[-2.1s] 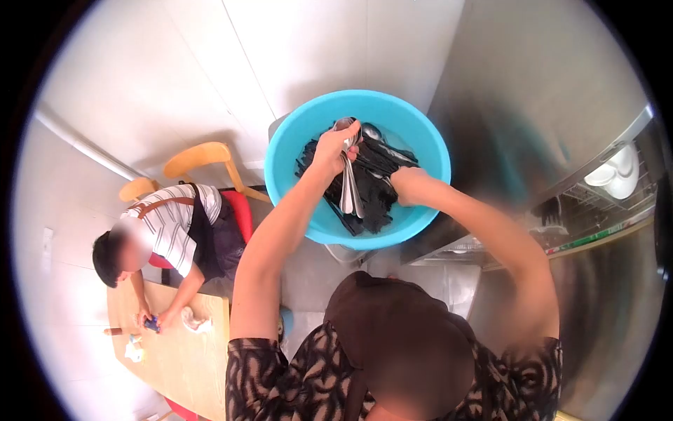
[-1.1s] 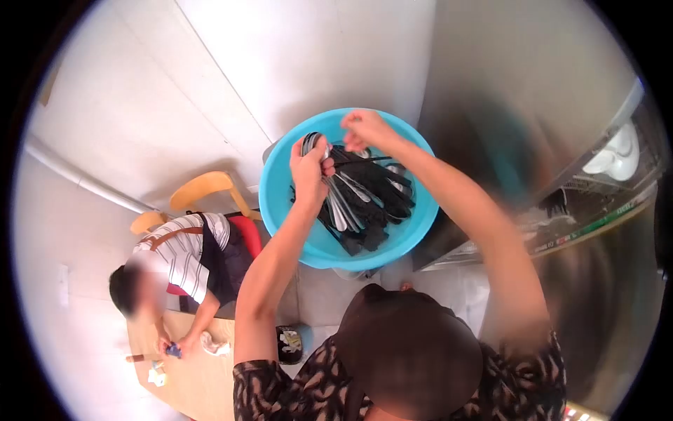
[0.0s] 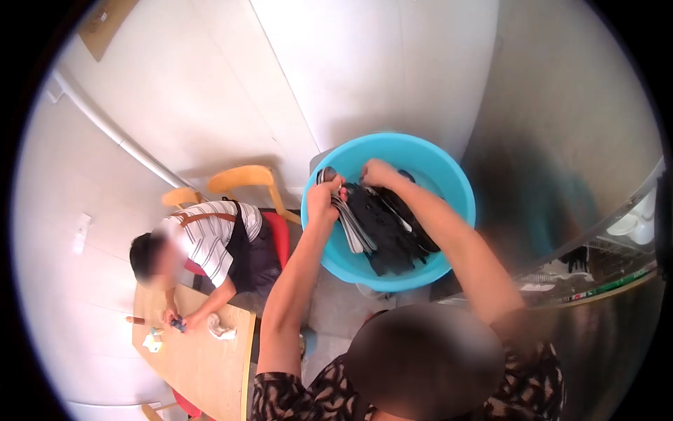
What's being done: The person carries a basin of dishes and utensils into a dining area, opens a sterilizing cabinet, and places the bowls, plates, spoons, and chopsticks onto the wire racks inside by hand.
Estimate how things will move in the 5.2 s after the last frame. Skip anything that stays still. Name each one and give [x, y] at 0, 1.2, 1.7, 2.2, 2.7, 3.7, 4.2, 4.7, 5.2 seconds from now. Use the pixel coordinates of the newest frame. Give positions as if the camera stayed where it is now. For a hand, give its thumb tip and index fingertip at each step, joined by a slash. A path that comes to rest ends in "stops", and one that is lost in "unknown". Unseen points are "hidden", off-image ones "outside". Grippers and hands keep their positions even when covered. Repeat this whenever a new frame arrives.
bunch of metal spoons: [345, 213] [341, 199] [338, 199] [336, 198] [355, 176] [366, 186] [363, 187] [487, 297] hidden
left hand: [336, 175]/[335, 174] [328, 165]/[326, 163] [323, 166]/[319, 166] [318, 166]/[315, 164] [344, 145]/[327, 134] [354, 154]/[346, 146] [338, 142]/[342, 129] [360, 120]/[376, 112] [394, 216]/[394, 193]
right hand: [366, 185]/[370, 184] [352, 186]/[356, 181] [346, 194]/[352, 189] [340, 174]/[341, 172] [334, 128]/[338, 131] [353, 143]/[356, 144] [358, 211]/[356, 218] [479, 335]/[475, 333] [548, 265]/[556, 262]

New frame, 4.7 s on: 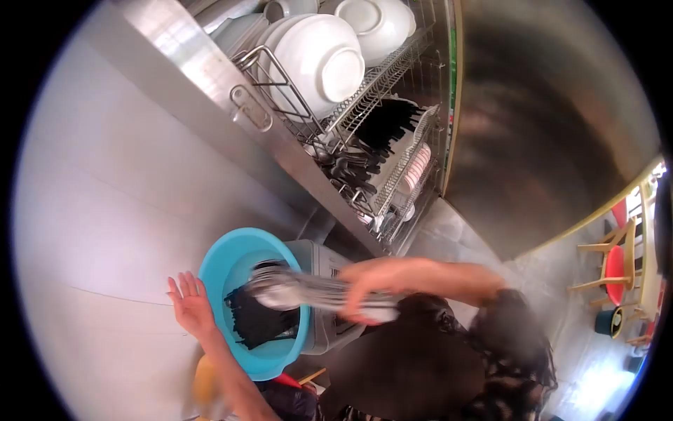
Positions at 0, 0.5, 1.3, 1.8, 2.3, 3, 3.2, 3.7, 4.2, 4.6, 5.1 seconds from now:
bunch of metal spoons: hidden hidden [265, 275] [277, 283] [282, 279] [263, 272] [251, 269] [229, 274] [236, 319] [245, 321] [236, 314]
left hand: [167, 296]/[170, 276] [263, 298]/[249, 286] [270, 305]/[261, 296] [277, 309]/[270, 300] [267, 288]/[260, 279] [262, 286]/[257, 281] [245, 275]/[230, 268] [205, 255]/[198, 244] [204, 307]/[208, 304] [213, 311]/[219, 309] [213, 317]/[215, 306]
right hand: [353, 318]/[354, 316] [390, 157]/[392, 146] [349, 260]/[334, 255] [290, 284]/[275, 271] [293, 271]/[287, 265] [262, 266]/[268, 264] [249, 257]/[247, 251] [200, 257]/[192, 253] [242, 286]/[242, 276] [218, 275]/[220, 270] [221, 313]/[219, 308]

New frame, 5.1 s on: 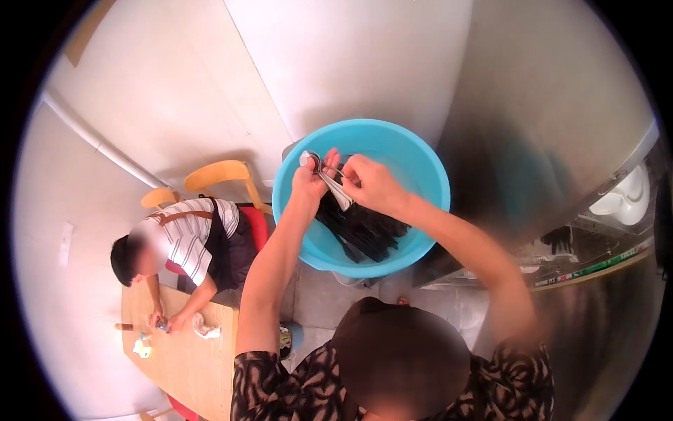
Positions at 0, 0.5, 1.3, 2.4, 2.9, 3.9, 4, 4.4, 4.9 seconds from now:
bunch of metal spoons: [328, 181] [327, 195] [322, 187] [296, 158] [310, 179] [313, 179] [314, 178] [331, 186] [333, 201]
metal spoon: hidden hidden [343, 244] [343, 244] [343, 244] [353, 233] [354, 232] [334, 172] hidden
left hand: [309, 160]/[322, 156] [311, 164]/[319, 166] [304, 152]/[312, 153] [274, 127]/[276, 129] [302, 140]/[303, 144] [309, 141]/[312, 143] [307, 140]/[311, 143] [322, 141]/[330, 143] [336, 152]/[339, 158]
right hand: [347, 176]/[353, 172] [337, 166]/[355, 158] [330, 172]/[335, 169] [332, 164]/[332, 164] [381, 208]/[366, 204] [379, 237]/[374, 238] [360, 237]/[353, 237] [338, 161]/[341, 153] [339, 180]/[348, 185]

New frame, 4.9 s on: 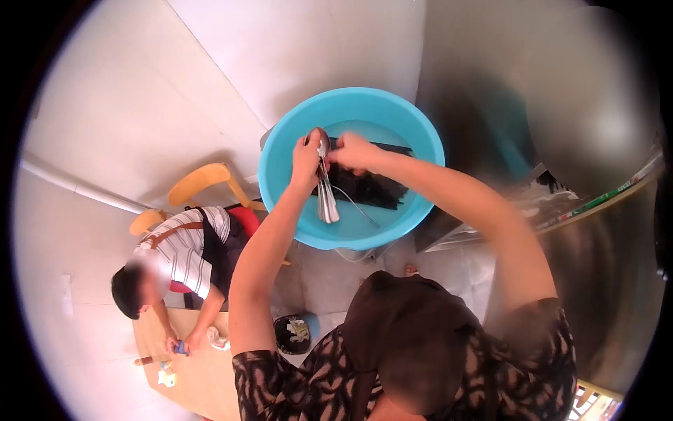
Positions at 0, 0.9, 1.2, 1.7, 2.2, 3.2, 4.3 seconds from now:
bunch of metal spoons: [323, 178] [325, 177] [325, 176] [326, 176] [327, 176] [343, 154] [548, 235]
left hand: [316, 128]/[320, 134] [323, 135]/[318, 136] [321, 131]/[317, 135] [327, 132]/[325, 137] [329, 131]/[326, 138] [336, 108]/[348, 106] [340, 161]/[334, 153]
right hand: [325, 155]/[335, 158] [345, 153]/[348, 153] [384, 195]/[380, 190] [393, 153]/[391, 150] [398, 152]/[395, 149] [361, 116]/[346, 109] [540, 255]/[538, 258]

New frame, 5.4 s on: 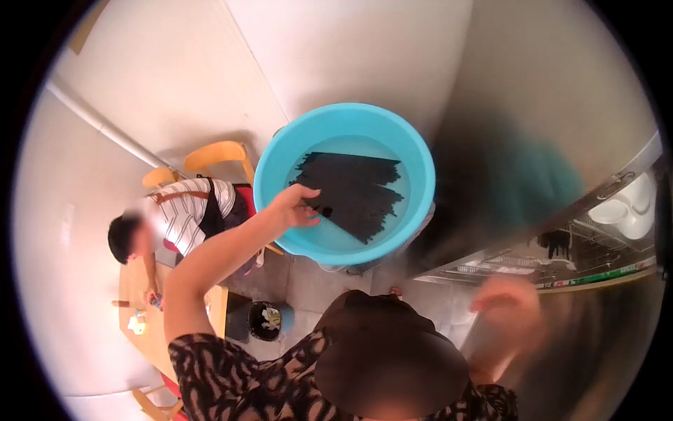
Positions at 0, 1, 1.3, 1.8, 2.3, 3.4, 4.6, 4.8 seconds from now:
large bundle of black chopsticks: [352, 168] [357, 159] [356, 176] [373, 182] [366, 181] [362, 182] stops
left hand: [318, 191]/[315, 194] [313, 169]/[294, 151] [361, 182]/[362, 154] [384, 188]/[384, 172] [380, 187]/[380, 169] [376, 188]/[378, 165] stops
right hand: [485, 313]/[481, 295] [339, 160]/[340, 158] [339, 174]/[342, 163] [362, 178]/[367, 147] [352, 159]/[370, 124] [381, 161]/[379, 155] [378, 159]/[380, 158] [383, 155]/[381, 153]

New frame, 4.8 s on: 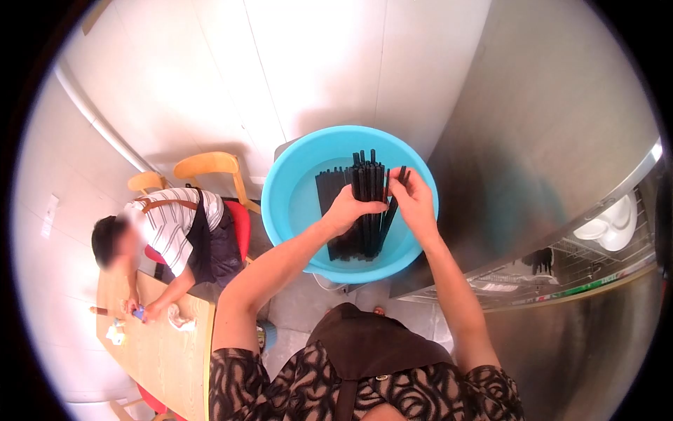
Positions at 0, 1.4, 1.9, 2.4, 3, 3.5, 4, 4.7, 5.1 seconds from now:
right hand: [395, 179]/[392, 176] [386, 185]/[385, 169] [381, 189]/[382, 171] [396, 182]/[395, 179] [398, 179]/[399, 179] [389, 177]/[385, 174] [383, 174]/[388, 177] [385, 178]/[385, 171] [374, 179]/[380, 175]

